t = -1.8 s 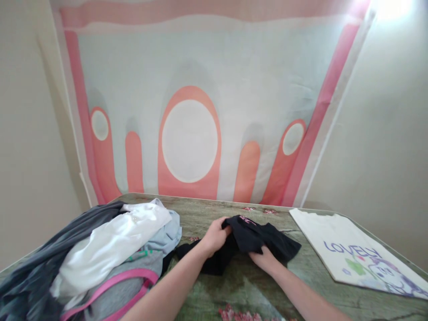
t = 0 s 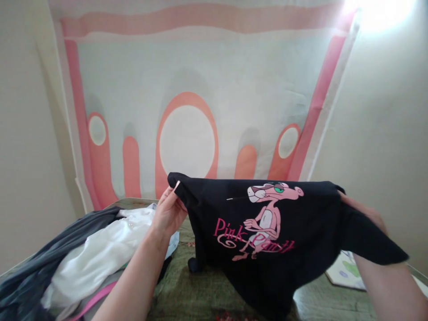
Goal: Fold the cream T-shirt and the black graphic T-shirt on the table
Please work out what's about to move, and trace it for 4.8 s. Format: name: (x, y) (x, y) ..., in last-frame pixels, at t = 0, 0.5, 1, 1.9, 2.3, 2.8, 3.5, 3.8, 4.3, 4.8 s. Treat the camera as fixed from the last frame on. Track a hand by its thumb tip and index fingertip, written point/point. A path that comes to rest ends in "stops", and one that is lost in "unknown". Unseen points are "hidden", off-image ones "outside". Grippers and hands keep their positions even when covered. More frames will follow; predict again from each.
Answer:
black Pink Panther T-shirt: (264, 234) (240, 250) (239, 254) (241, 266) (242, 264) stops
left hand: (180, 184)/(183, 185) (214, 217)/(214, 210) (224, 247)/(224, 231) (226, 254)/(222, 250) (225, 280)/(223, 259) (225, 243)/(222, 228) (231, 230)/(226, 223) (231, 228)/(228, 220) (232, 228)/(229, 218) (235, 227)/(230, 218)
right hand: (336, 196)/(313, 192) (274, 229)/(271, 226) (255, 293)/(236, 282) (274, 244)/(269, 239) (276, 240)/(268, 231) (269, 232)/(268, 223) (248, 226)/(242, 220) (244, 216)/(243, 214) (240, 218)/(240, 211) (237, 230)/(236, 220)

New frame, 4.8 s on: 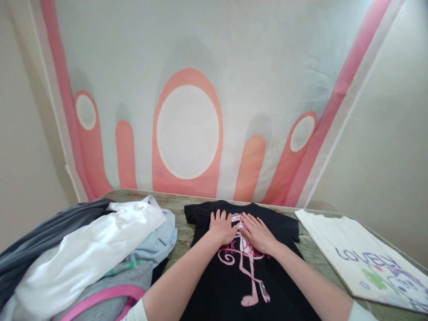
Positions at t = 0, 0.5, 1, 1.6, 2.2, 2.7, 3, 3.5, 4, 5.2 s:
left hand: (239, 226)/(233, 214) (214, 205)/(211, 197) (218, 219)/(211, 209) (194, 214)/(183, 207) (196, 209)/(198, 205) (229, 230)/(222, 216) (228, 227)/(222, 214) (278, 258)/(272, 239) (296, 269)/(290, 248) (230, 238)/(226, 223)

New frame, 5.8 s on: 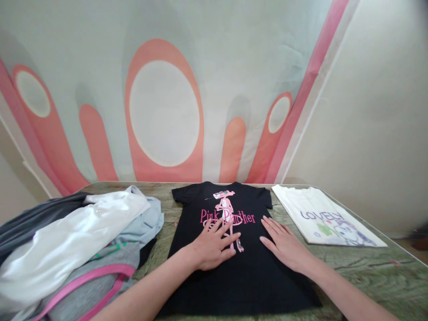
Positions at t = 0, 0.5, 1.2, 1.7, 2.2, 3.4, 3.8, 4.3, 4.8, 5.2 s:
black Pink Panther T-shirt: (227, 235) (227, 235) (227, 235) (227, 235) (230, 236) (224, 233) (221, 233) (218, 232) (218, 231) (221, 231)
left hand: (236, 252)/(241, 235) (247, 287)/(255, 253) (224, 206)/(217, 197) (255, 227)/(256, 218) (261, 211)/(262, 210) (259, 257)/(264, 226) (262, 282)/(268, 260) (251, 259)/(253, 261) (242, 239)/(243, 225) (226, 198)/(220, 193)
right hand: (262, 240)/(261, 222) (265, 234)/(266, 218) (263, 241)/(259, 223) (280, 236)/(284, 237) (271, 243)/(264, 220) (261, 189)/(262, 184) (231, 187)/(230, 181) (244, 184)/(240, 179) (241, 186)/(238, 184) (242, 184)/(238, 181)

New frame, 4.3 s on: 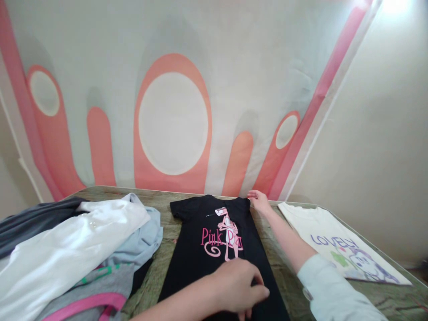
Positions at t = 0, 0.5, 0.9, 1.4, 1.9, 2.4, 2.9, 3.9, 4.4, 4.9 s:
left hand: (266, 294)/(266, 296) (252, 266)/(251, 248) (232, 213)/(226, 208) (234, 212)/(230, 200) (229, 212)/(231, 207) (240, 214)/(239, 209) (249, 228)/(247, 218) (245, 227)/(247, 221) (241, 228)/(246, 225) (237, 224)/(239, 225)
right hand: (250, 199)/(246, 193) (247, 201)/(244, 198) (248, 199)/(244, 196) (250, 199)/(245, 196) (249, 200)/(245, 198) (248, 202)/(245, 199) (247, 202)/(246, 198) (246, 202)/(248, 198) (250, 213)/(246, 210) (251, 239)/(246, 226)

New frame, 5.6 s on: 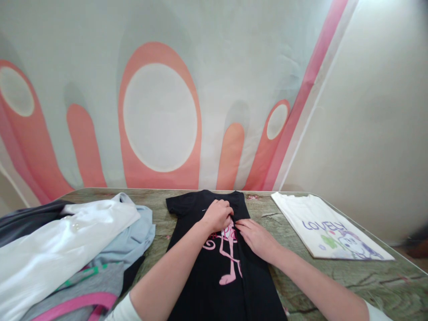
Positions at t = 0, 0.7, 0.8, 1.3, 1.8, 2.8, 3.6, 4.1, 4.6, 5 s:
black Pink Panther T-shirt: (221, 250) (221, 250) (221, 250) (221, 250) (221, 250) (221, 250) (222, 251) (225, 245) (230, 246) (230, 245)
left hand: (231, 217)/(233, 216) (228, 212)/(232, 213) (228, 209)/(232, 210) (231, 211)/(234, 211) (237, 220)/(235, 210) (232, 212)/(233, 206) (227, 208)/(228, 205) (193, 200)/(187, 195) unknown
right hand: (243, 231)/(233, 228) (247, 234)/(234, 222) (247, 234)/(233, 222) (251, 242)/(233, 232) (258, 313)/(249, 306) (259, 252)/(251, 234) (282, 311)/(271, 302) (283, 257)/(277, 254) (285, 228)/(282, 225) (297, 244)/(285, 237)

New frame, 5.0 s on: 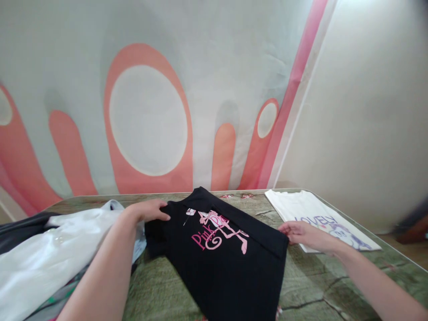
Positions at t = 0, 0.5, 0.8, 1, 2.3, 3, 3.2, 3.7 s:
right hand: (288, 241)/(278, 235) (287, 242)/(279, 239) (286, 238)/(282, 241) (287, 238)/(283, 239) (292, 242)/(287, 240) (291, 242)/(294, 247) (289, 246)/(292, 250) (291, 244)/(293, 247)

